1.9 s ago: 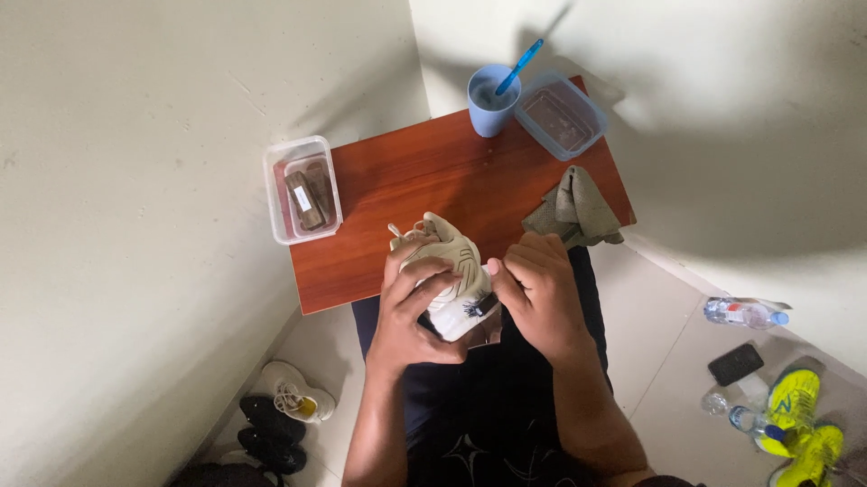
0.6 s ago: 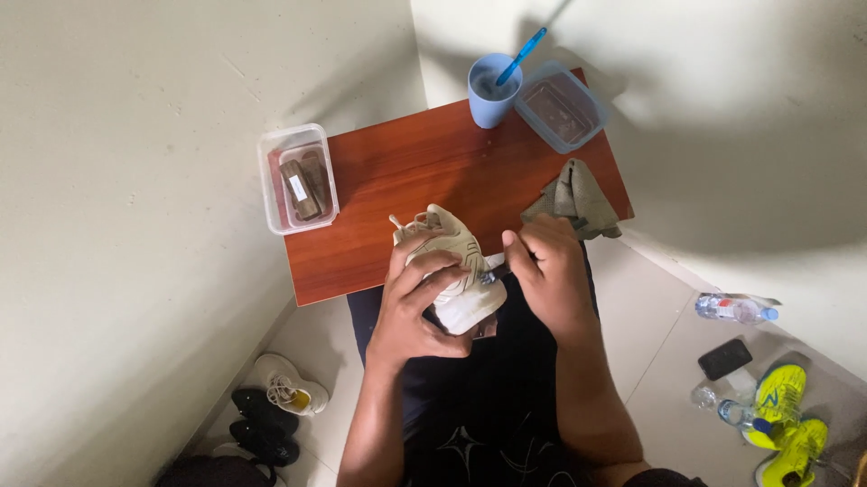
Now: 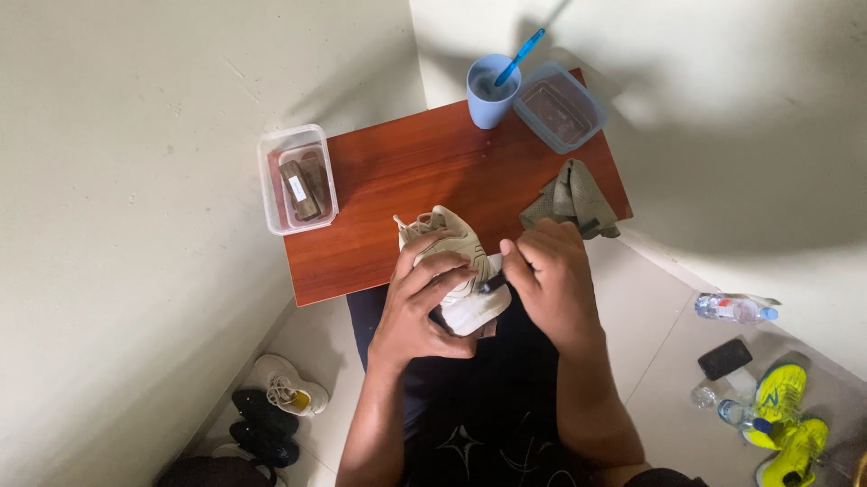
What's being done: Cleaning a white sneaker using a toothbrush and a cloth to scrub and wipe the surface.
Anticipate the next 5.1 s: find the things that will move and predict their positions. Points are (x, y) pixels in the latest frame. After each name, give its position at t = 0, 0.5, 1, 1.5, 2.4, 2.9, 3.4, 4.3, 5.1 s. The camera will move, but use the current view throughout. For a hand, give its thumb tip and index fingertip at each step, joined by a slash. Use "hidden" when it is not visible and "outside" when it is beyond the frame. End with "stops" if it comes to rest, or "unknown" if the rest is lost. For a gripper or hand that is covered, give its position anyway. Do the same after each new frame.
black toothbrush: (534, 254) (528, 251) (521, 255) (520, 256) (541, 265) (564, 255) (551, 250) (518, 254) (524, 253)
left hand: (489, 326)/(477, 276) (480, 322)/(471, 269) (466, 311)/(450, 264) (462, 313)/(444, 260) (488, 320)/(477, 271) (498, 318)/(485, 273) (489, 317)/(472, 267) (477, 314)/(456, 265) (475, 322)/(458, 271)
right hand: (502, 233)/(519, 278) (499, 229)/(517, 275) (501, 221)/(519, 261) (495, 224)/(517, 264) (483, 260)/(521, 294) (518, 248)/(536, 279) (515, 232)/(539, 273) (491, 225)/(512, 270) (488, 233)/(517, 278)

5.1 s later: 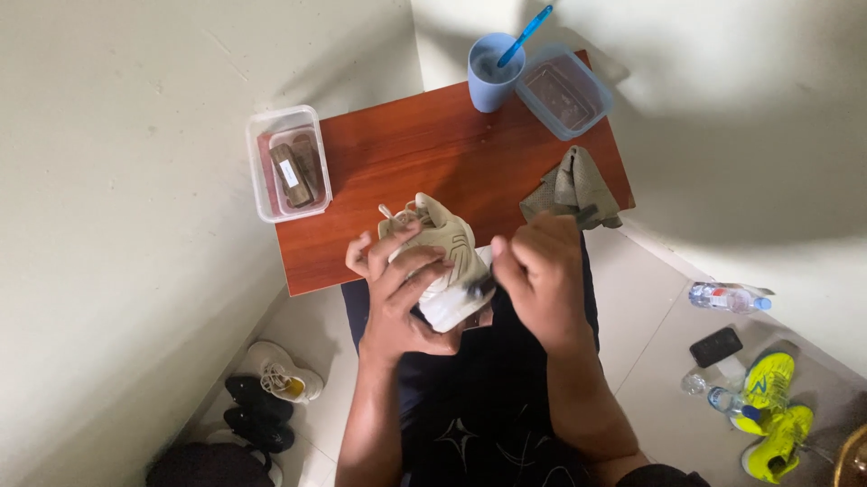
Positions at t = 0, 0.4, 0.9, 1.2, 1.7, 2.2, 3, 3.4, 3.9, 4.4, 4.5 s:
white sneaker: (448, 254) (455, 258) (449, 256) (438, 255) (445, 257) (446, 253) (464, 251) (470, 249) (476, 253) (461, 251) (459, 250)
black toothbrush: (531, 252) (541, 254) (527, 249) (516, 247) (517, 262) (523, 254) (565, 254) (573, 253) (582, 255) (534, 241) (531, 245)
left hand: (477, 322)/(460, 268) (490, 331)/(479, 279) (475, 316)/(455, 273) (459, 313)/(438, 270) (472, 314)/(450, 274) (472, 312)/(451, 269) (507, 321)/(492, 272) (508, 319)/(498, 274) (516, 330)/(512, 281) (495, 323)/(481, 275) (492, 324)/(479, 275)
right hand: (493, 230)/(523, 278) (492, 239)/(524, 283) (492, 230)/(516, 277) (484, 226)/(505, 271) (483, 238)/(516, 282) (488, 240)/(514, 279) (514, 248)/(538, 281) (531, 233)/(550, 277) (533, 235)/(563, 279) (508, 217)/(524, 259) (500, 220)/(522, 264)

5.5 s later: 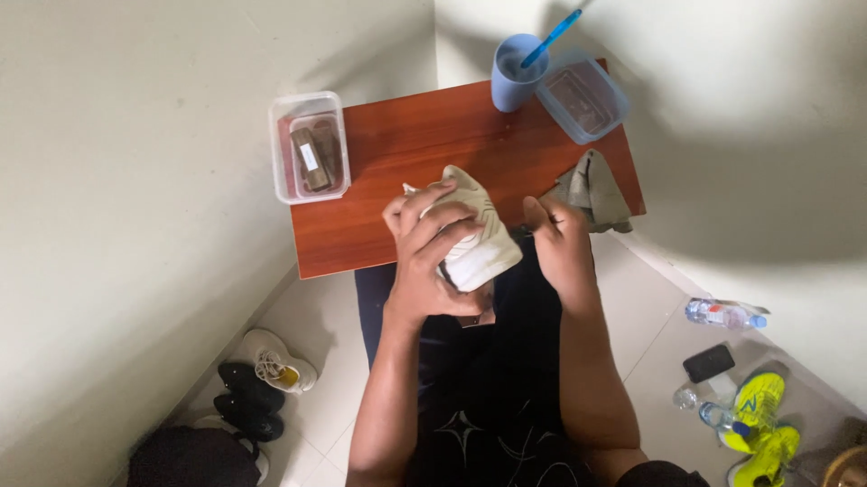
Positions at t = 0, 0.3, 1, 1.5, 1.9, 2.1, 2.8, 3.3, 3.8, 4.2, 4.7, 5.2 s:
white sneaker: (474, 225) (469, 228) (464, 233) (464, 249) (463, 254) (463, 247) (457, 261) (441, 269) (441, 252) (457, 245) (480, 249) (479, 254)
black toothbrush: (550, 222) (544, 235) (543, 259) (547, 260) (558, 262) (552, 263) (533, 249) (505, 272) (511, 257) (535, 256) (569, 258) (565, 261)
left hand: (502, 288)/(487, 230) (497, 285)/(484, 233) (492, 293)/(479, 238) (482, 300)/(474, 250) (481, 302)/(473, 255) (482, 293)/(473, 243) (473, 313)/(459, 267) (453, 331)/(436, 283) (450, 307)/(429, 253) (471, 297)/(458, 247) (503, 308)/(495, 258) (503, 315)/(492, 263)
right hand: (529, 197)/(541, 238) (535, 202)/(536, 244) (524, 211)/(532, 257) (535, 226)/(542, 262) (530, 228)/(550, 270) (521, 232)/(545, 276) (509, 223)/(526, 262) (468, 253)/(491, 290) (487, 234)/(497, 272) (512, 230)/(522, 273) (538, 233)/(547, 273) (531, 236)/(540, 282)

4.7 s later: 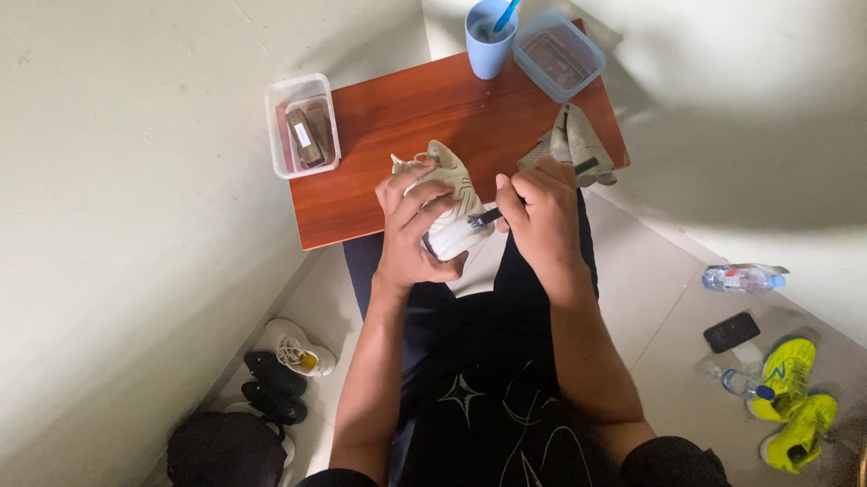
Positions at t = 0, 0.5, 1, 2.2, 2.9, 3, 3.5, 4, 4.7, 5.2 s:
white sneaker: (450, 195) (449, 200) (456, 198) (422, 208) (430, 211) (436, 210) (436, 179) (440, 156) (428, 155) (428, 155)
black toothbrush: (532, 193) (528, 196) (531, 202) (501, 200) (493, 197) (493, 199) (510, 193) (510, 187) (544, 33) (531, 16)
left hand: (477, 253)/(464, 203) (477, 259)/(461, 207) (492, 262)/(482, 217) (437, 259)/(411, 214) (446, 259)/(425, 223) (451, 256)/(432, 226) (462, 240)/(447, 229) (464, 245)/(458, 227) (498, 107)/(493, 89) (529, 160)/(532, 125)
right hand: (499, 170)/(514, 212) (492, 173)/(507, 220) (477, 188)/(502, 225) (477, 175)/(489, 216) (474, 168)/(491, 208) (478, 169)/(488, 210) (516, 158)/(509, 178) (506, 182)/(506, 165) (526, 47)/(520, 40) (541, 46)/(538, 24)

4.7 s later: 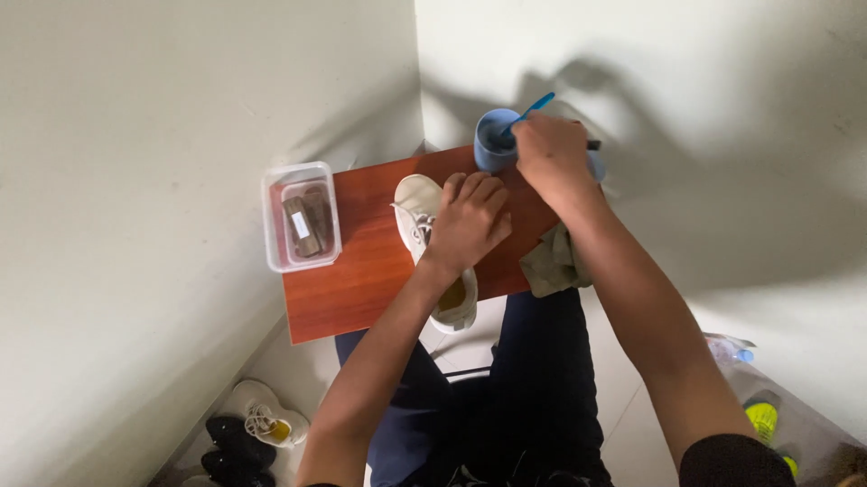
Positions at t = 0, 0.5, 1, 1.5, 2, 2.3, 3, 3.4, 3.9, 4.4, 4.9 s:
white sneaker: (428, 243) (428, 243) (428, 243) (435, 248) (448, 260) (457, 260) (468, 243) (470, 226) (453, 234) (416, 221) (410, 207)
grey-green cloth: (553, 262) (553, 262) (564, 251) (536, 272) (539, 270) (512, 263) (543, 272) (514, 311) (577, 250) (509, 221) (505, 210)
left hand: (509, 214)/(504, 196) (535, 261)/(539, 229) (495, 314)/(497, 287) (456, 318)/(459, 304) (477, 323)/(451, 283) (491, 316)/(461, 269) (502, 286)/(476, 236) (487, 253)/(479, 219) (493, 264)/(423, 217) (456, 285)/(388, 185) (435, 242)/(379, 193)
right hand: (531, 150)/(525, 142) (555, 170)/(553, 151) (520, 275)/(568, 230) (532, 299)/(533, 256) (542, 274)/(547, 250) (518, 278)/(517, 245) (544, 286)/(550, 258) (509, 321)/(516, 295) (596, 259)/(578, 229) (518, 237)/(506, 222) (521, 212)/(496, 200)

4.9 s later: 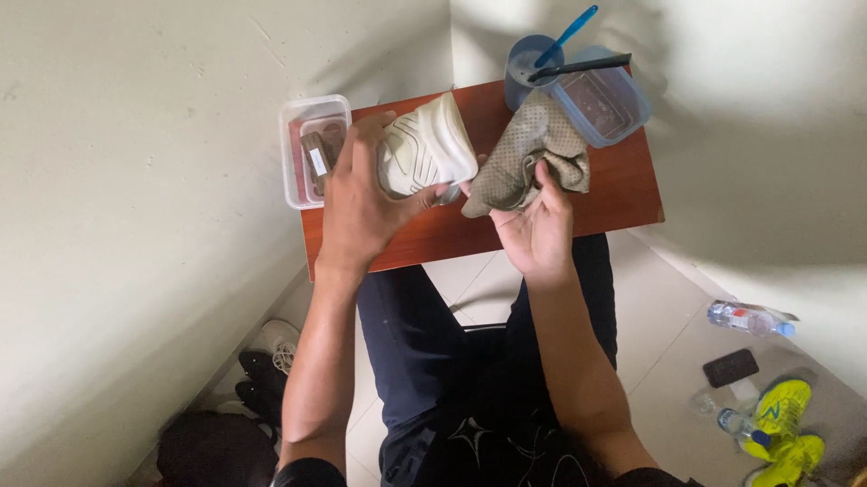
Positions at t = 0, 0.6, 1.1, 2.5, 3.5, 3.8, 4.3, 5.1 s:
white sneaker: (424, 149) (419, 174) (420, 174) (431, 201) (457, 232) (472, 226) (488, 218) (475, 203)
grey-green cloth: (530, 154) (516, 145) (526, 153) (512, 157) (538, 160) (553, 156) (564, 156) (569, 166)
left hand: (450, 188)/(390, 130) (432, 252)/(402, 120) (466, 214)/(397, 126) (477, 239)/(397, 185) (498, 267)/(438, 192) (510, 259)/(457, 179) (527, 250)/(482, 164) (511, 250)/(461, 150)
right hand: (548, 157)/(521, 143) (528, 154)/(503, 133) (519, 181)/(527, 137) (491, 173)/(515, 137) (514, 173)/(543, 139) (531, 176)/(566, 139) (529, 180)/(588, 135) (553, 188)/(583, 148)

